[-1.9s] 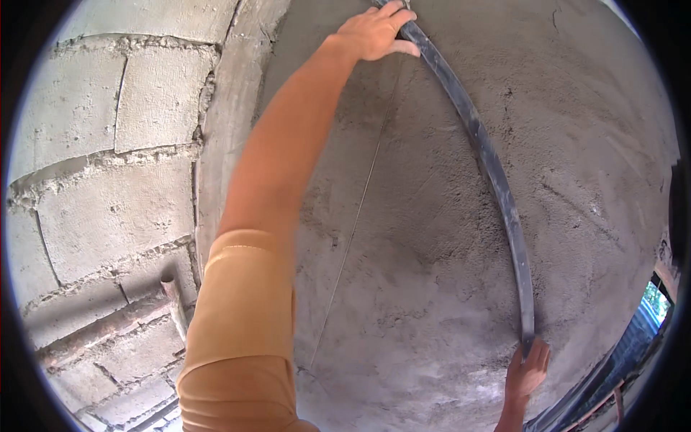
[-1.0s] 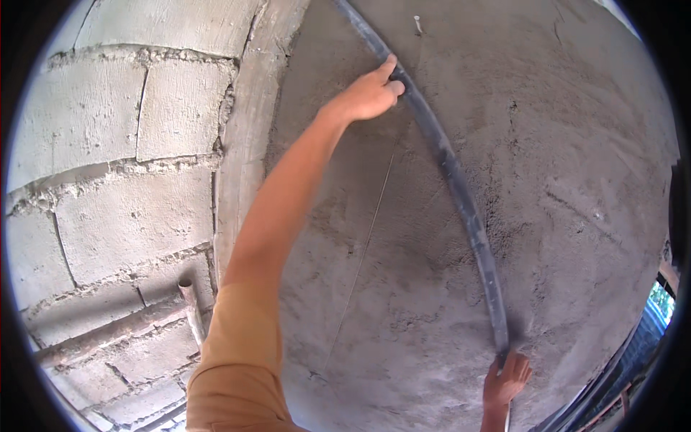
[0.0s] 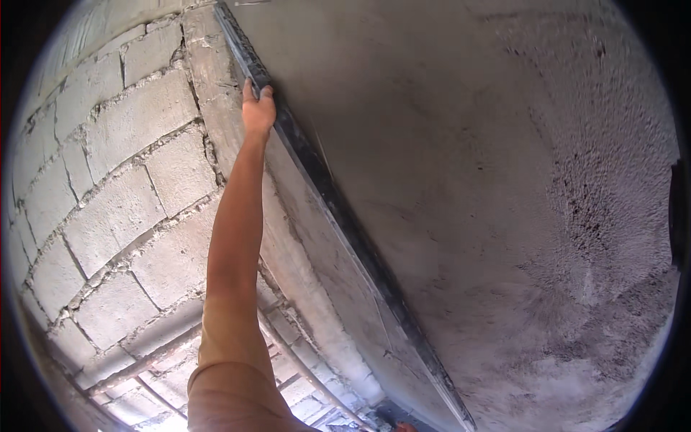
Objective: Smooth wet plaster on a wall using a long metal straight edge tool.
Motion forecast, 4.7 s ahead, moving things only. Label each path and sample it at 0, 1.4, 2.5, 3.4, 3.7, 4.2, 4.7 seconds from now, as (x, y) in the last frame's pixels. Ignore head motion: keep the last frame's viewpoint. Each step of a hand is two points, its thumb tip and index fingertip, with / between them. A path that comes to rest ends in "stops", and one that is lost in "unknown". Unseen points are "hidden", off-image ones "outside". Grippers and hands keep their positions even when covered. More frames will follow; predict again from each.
long dark metal straight edge: (329, 194) (324, 160) (342, 164) (373, 199) (368, 158) (390, 217) (388, 184)
left hand: (264, 88)/(246, 82) (255, 51)/(237, 48) (271, 57)/(249, 56) (285, 91)/(265, 89) (275, 46)/(253, 48) (297, 112)/(277, 107) (287, 68)/(266, 69)
right hand: (389, 431)/(390, 424) (450, 383)/(441, 380) (490, 387)/(481, 383) (520, 415)/(511, 414) (527, 401)/(518, 396) (521, 409)/(516, 412) (529, 403)/(525, 400)

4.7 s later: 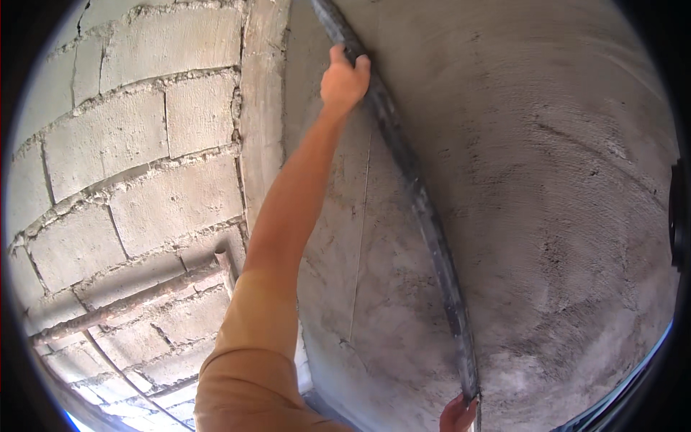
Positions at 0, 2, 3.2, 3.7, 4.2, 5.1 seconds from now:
long dark metal straight edge: (417, 192) (366, 332) (367, 249) (369, 191) (372, 238) (390, 228)
left hand: (365, 63)/(340, 52) (293, 131)/(279, 124) (326, 146)/(306, 133) (330, 83)/(309, 72) (334, 130)/(314, 114) (342, 118)/(321, 105)
right hand: (475, 400)/(471, 397) (390, 397)/(389, 393) (432, 411)/(429, 409) (438, 393)/(431, 391) (429, 410)/(423, 407) (448, 405)/(443, 404)

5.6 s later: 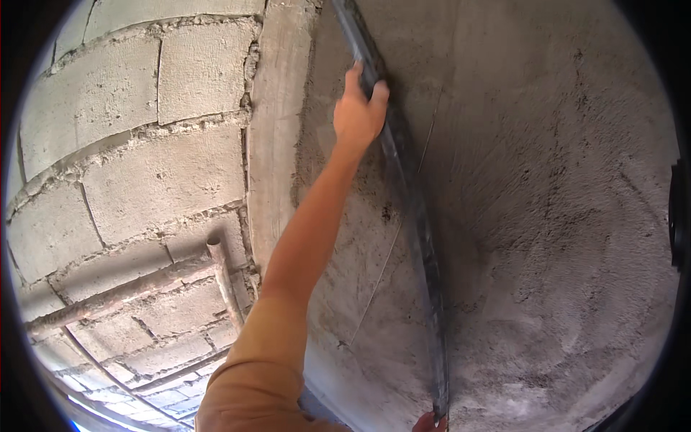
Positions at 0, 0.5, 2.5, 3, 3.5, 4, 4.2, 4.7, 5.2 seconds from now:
long dark metal straight edge: (419, 221) (420, 213) (396, 267) (395, 280) (430, 251) (403, 298) (397, 324) (485, 258) (406, 317)
left hand: (380, 86)/(354, 67) (392, 66)/(363, 45) (352, 146)/(325, 119) (359, 173)/(333, 149) (402, 116)/(370, 88) (364, 198)/(338, 174) (366, 228)/(344, 205) (454, 124)/(418, 93) (382, 228)/(356, 204)
right hand: (443, 416)/(437, 414) (441, 413)/(436, 413) (423, 410)/(420, 407) (433, 418)/(430, 418) (448, 412)/(444, 405) (440, 418)/(435, 413) (442, 427)/(438, 422) (481, 420)/(476, 414) (444, 427)/(441, 422)

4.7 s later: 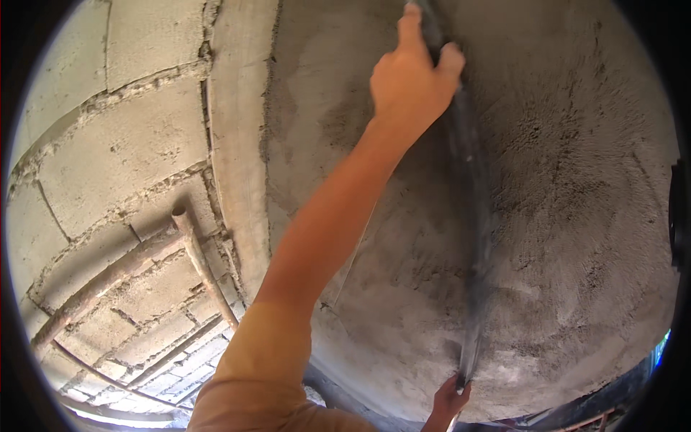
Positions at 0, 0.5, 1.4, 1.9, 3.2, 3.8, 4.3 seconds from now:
long dark metal straight edge: (478, 216) (392, 276) (386, 252) (363, 291) (354, 286) (371, 227) (338, 299)
left hand: (454, 65)/(410, 28) (364, 181)/(333, 154) (358, 126)/(323, 99) (334, 188)/(315, 187) (324, 213)/(312, 227) (337, 114)/(312, 134) (314, 241)/(304, 254)
right hand: (471, 381)/(466, 375) (434, 387)/(431, 381) (437, 381)/(433, 374) (401, 388)/(395, 381) (397, 371)/(392, 365) (404, 346)/(399, 337) (391, 370)/(386, 365)

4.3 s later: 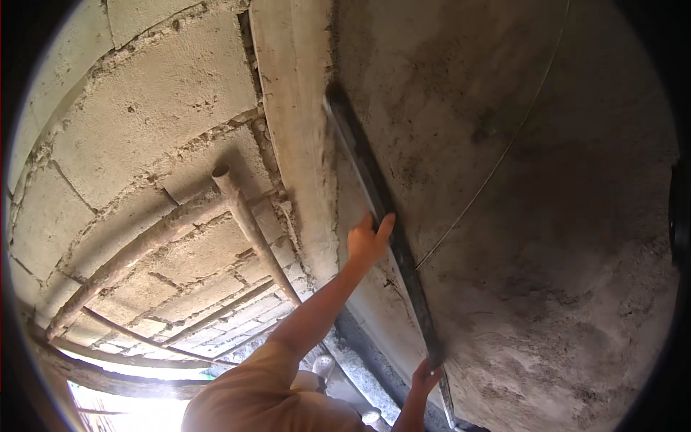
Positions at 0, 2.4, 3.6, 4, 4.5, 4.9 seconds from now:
long dark metal straight edge: (410, 281) (420, 302) (421, 280) (421, 281) (385, 291) (337, 266)
left hand: (395, 215)/(381, 228) (359, 176)/(363, 156) (418, 225)/(410, 221) (415, 221)/(397, 231) (369, 241)/(358, 251) (348, 270)/(335, 268)
right hand: (443, 364)/(440, 358) (436, 357)/(444, 352) (427, 356)/(429, 352) (425, 347)/(420, 341) (411, 357)/(405, 353) (363, 331)/(359, 325)

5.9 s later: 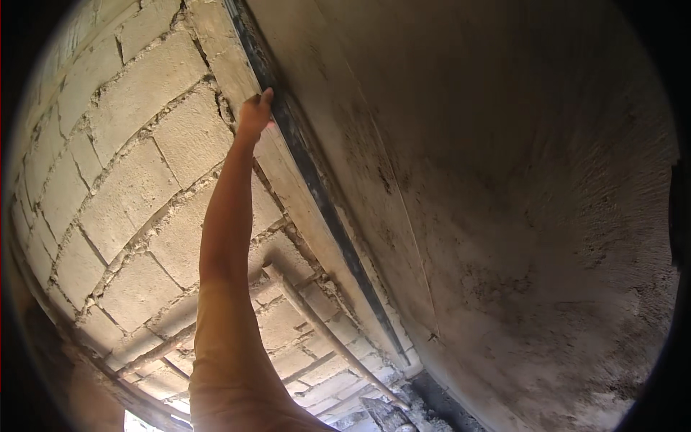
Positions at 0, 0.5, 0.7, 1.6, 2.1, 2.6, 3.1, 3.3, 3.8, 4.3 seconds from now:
long dark metal straight edge: (308, 167) (328, 171) (339, 186) (346, 214) (351, 210) (364, 190) (381, 183) (374, 215) (375, 238) (366, 208)
left hand: (277, 89)/(276, 102) (288, 85)/(284, 98) (294, 89)/(287, 97) (324, 106)/(315, 104) (358, 215)/(352, 213) (379, 192)/(367, 201) (390, 168)/(379, 185) (385, 212)/(375, 225) (390, 232)/(379, 241) (376, 202)/(368, 214)
right hand: outside outside outside (341, 186)/(334, 182) (345, 181)/(338, 178) (477, 387)/(478, 364) (516, 418)/(527, 403) (501, 430)/(514, 415) outside/(496, 424) outside/(497, 427)

